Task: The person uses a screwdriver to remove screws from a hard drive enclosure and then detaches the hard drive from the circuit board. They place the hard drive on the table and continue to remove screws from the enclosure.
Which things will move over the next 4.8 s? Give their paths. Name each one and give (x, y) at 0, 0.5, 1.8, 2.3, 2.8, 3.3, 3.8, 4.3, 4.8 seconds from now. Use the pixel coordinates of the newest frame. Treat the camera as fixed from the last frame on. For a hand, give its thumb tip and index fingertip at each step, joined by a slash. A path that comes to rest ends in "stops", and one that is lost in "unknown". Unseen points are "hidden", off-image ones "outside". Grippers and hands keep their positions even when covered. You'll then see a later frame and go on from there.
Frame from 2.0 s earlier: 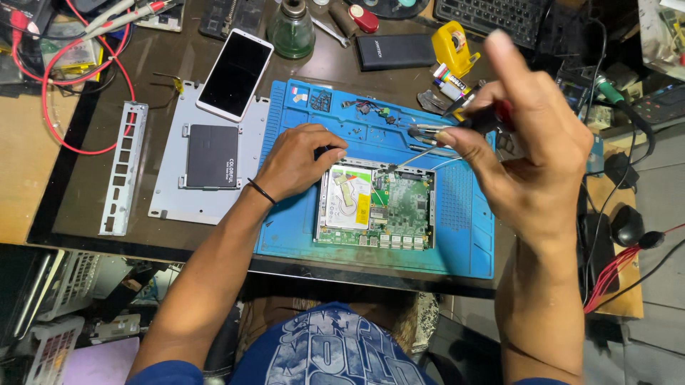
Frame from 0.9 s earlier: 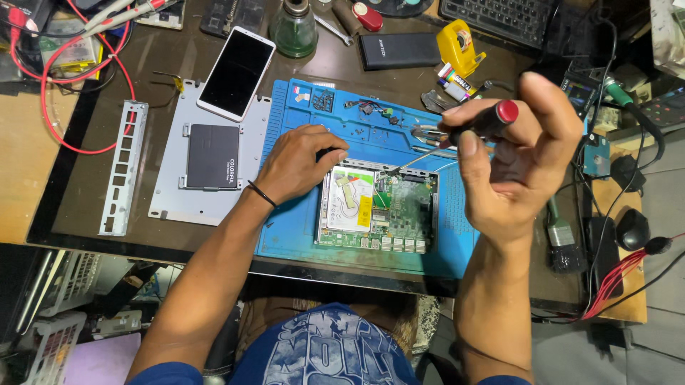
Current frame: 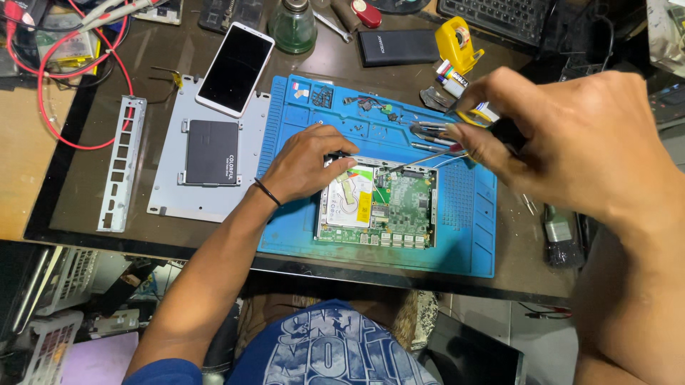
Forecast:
long screwdriver with black and red handle: (458, 147) (454, 136) (536, 135) (467, 197) (434, 202) (429, 203) (430, 217) (367, 238) (366, 230)
left hand: (353, 162)/(355, 154) (380, 161)/(392, 150) (371, 155)/(362, 148) (327, 125)/(331, 118) (318, 156)/(321, 150) (284, 196)/(281, 189) (274, 226)/(270, 224) (307, 191)/(319, 184) (320, 245)/(325, 198)
right hand: (461, 129)/(478, 103) (453, 136)/(447, 104) (567, 106)/(615, 80) (513, 174)/(543, 177) (470, 180)/(498, 183) (467, 182)/(494, 183) (454, 199)/(490, 204) (383, 252)/(381, 238) (343, 254)/(406, 216)

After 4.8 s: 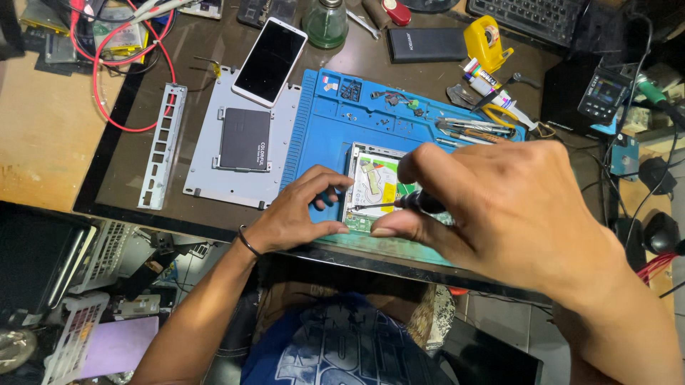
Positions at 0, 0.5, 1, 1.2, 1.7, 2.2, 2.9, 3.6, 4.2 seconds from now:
long screwdriver with black and red handle: (402, 203) (382, 203) (403, 197) (403, 200) (407, 198) (411, 196) (438, 197) (504, 203) (510, 251)
left hand: (345, 231)/(352, 186) (356, 227)/(359, 198) (354, 227)/(356, 195) (356, 226)/(343, 204) (360, 221)/(357, 193) (369, 223)/(355, 202) (355, 213)/(353, 210) (352, 165)/(354, 161) (361, 112)/(356, 107)
right hand: (380, 225)/(442, 191) (391, 184)/(437, 179) (425, 217)/(395, 182) (438, 201)/(392, 180) (417, 186)/(388, 170) (394, 218)/(405, 173) (444, 176)/(451, 173) (532, 177)/(530, 175) (537, 249)/(535, 252)

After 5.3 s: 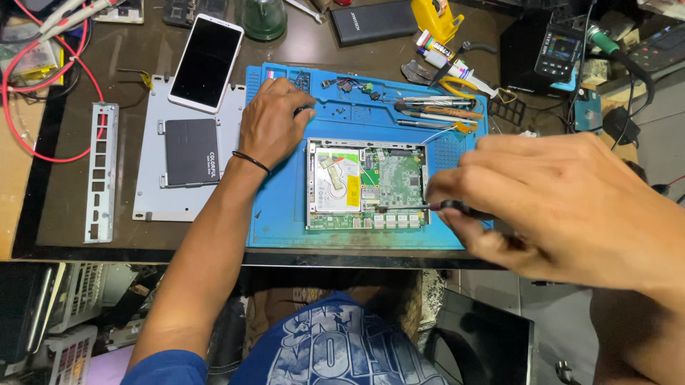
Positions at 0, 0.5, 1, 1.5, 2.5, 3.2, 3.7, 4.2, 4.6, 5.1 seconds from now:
long screwdriver with black and red handle: (437, 206) (444, 207) (448, 205) (442, 191) (470, 191) (563, 171) (513, 240) (462, 222) (466, 216) (466, 216)
hard drive with white, green and yellow label: (337, 180) (337, 180) (337, 180) (337, 180) (337, 180) (337, 180) (353, 182) (349, 180) stops
left hand: (311, 112)/(313, 105) (315, 119)/(315, 115) (317, 121)/(316, 118) (317, 122)/(316, 117) (368, 229)/(366, 207) (303, 119)/(309, 116) (352, 219)/(357, 162) (330, 217)/(329, 207) (338, 212)/(331, 208) (341, 211)/(330, 208)
right hand: (447, 208)/(448, 197) (464, 189)/(462, 177) (437, 210)/(460, 168) (468, 223)/(461, 185) (487, 164)/(502, 165) (616, 162)/(629, 165) (514, 258)/(521, 259) (434, 253)/(436, 246) (437, 247)/(441, 239) (368, 216)/(365, 206)

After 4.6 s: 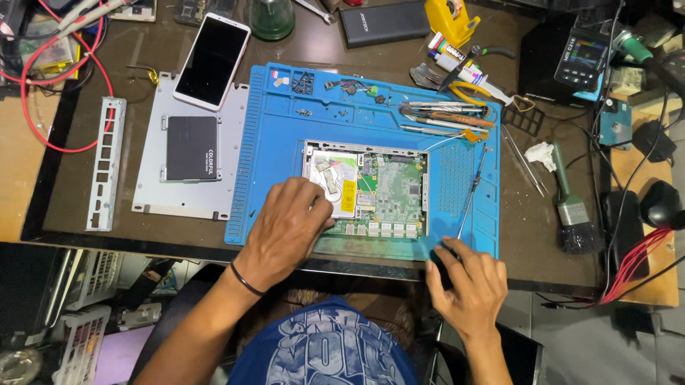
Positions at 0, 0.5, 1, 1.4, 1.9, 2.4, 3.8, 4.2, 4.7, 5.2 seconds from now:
hard drive with white, green and yellow label: (335, 184) (334, 182) (330, 180) (330, 180) (331, 181) (329, 183) (330, 196) (317, 179) (238, 151) (246, 145)
left hand: (330, 216)/(321, 212) (333, 215)/(323, 211) (331, 215)/(321, 210) (332, 215)/(322, 210) (330, 215)/(321, 213) (331, 217)/(322, 213) (331, 231)/(322, 219) (314, 220)/(308, 216) (222, 158)/(208, 130) (228, 153)/(228, 136)
right hand: (430, 259)/(436, 250) (356, 222)/(354, 212) (349, 217)/(356, 213) (349, 216)/(351, 214) (349, 217)/(354, 208) (346, 217)/(359, 204) (342, 232)/(364, 218) (345, 213)/(365, 198) (279, 206)/(293, 177) (435, 214)/(432, 207)

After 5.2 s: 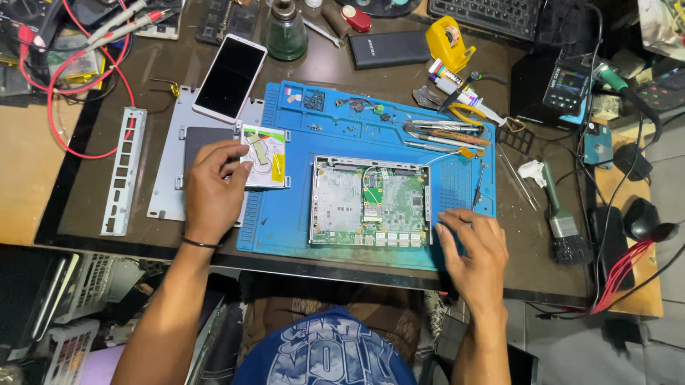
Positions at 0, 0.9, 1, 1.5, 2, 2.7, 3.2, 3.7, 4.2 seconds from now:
slim precision screwdriver: hidden hidden hidden hidden hidden hidden (418, 133) (408, 153) (409, 160)
left hand: (246, 165)/(246, 148) (347, 212)/(341, 202) (367, 228)/(366, 230) (366, 226)/(363, 230) (364, 220)/(364, 227) (370, 220)/(360, 216) (340, 179)/(342, 176) (387, 147)/(398, 132) (385, 174)/(386, 179)
right hand: (440, 224)/(438, 218) (402, 239)/(411, 237) (383, 236)/(393, 232) (377, 227)/(388, 236) (452, 180)/(457, 179) (424, 144)/(423, 148) (423, 145)/(425, 133) (404, 160)/(400, 140) (411, 155)/(414, 149)

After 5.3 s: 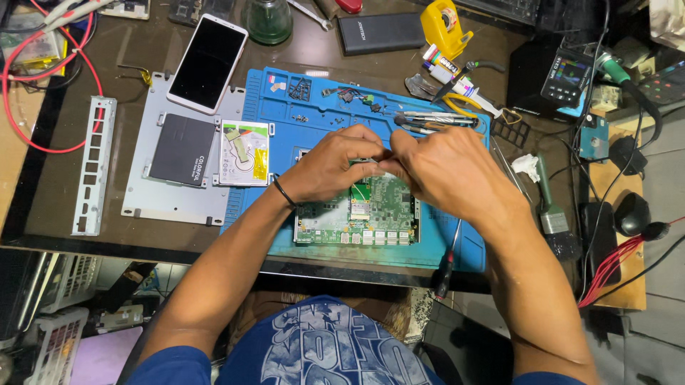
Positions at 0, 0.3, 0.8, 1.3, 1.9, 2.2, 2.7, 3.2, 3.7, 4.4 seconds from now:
slim precision screwdriver: (376, 160) (373, 161) (375, 154) (385, 164) (383, 164) (392, 162) (391, 218) (388, 222) (361, 209) hidden
left hand: (382, 169)/(390, 167) (393, 178)/(383, 165) (389, 167)/(387, 159) (336, 135)/(345, 133) (365, 177)/(372, 169) (376, 178)/(373, 175) (351, 175)/(359, 175) (349, 201)/(366, 205) (356, 205)/(367, 206) (385, 223)/(362, 231)
right hand: (394, 162)/(410, 159) (381, 177)/(395, 165) (381, 162)/(393, 150) (395, 150)/(387, 144) (397, 160)/(389, 141) (402, 147)/(395, 139) (401, 200)/(392, 192) (385, 228)/(391, 218) (384, 231)/(394, 233) (379, 224)/(404, 221)

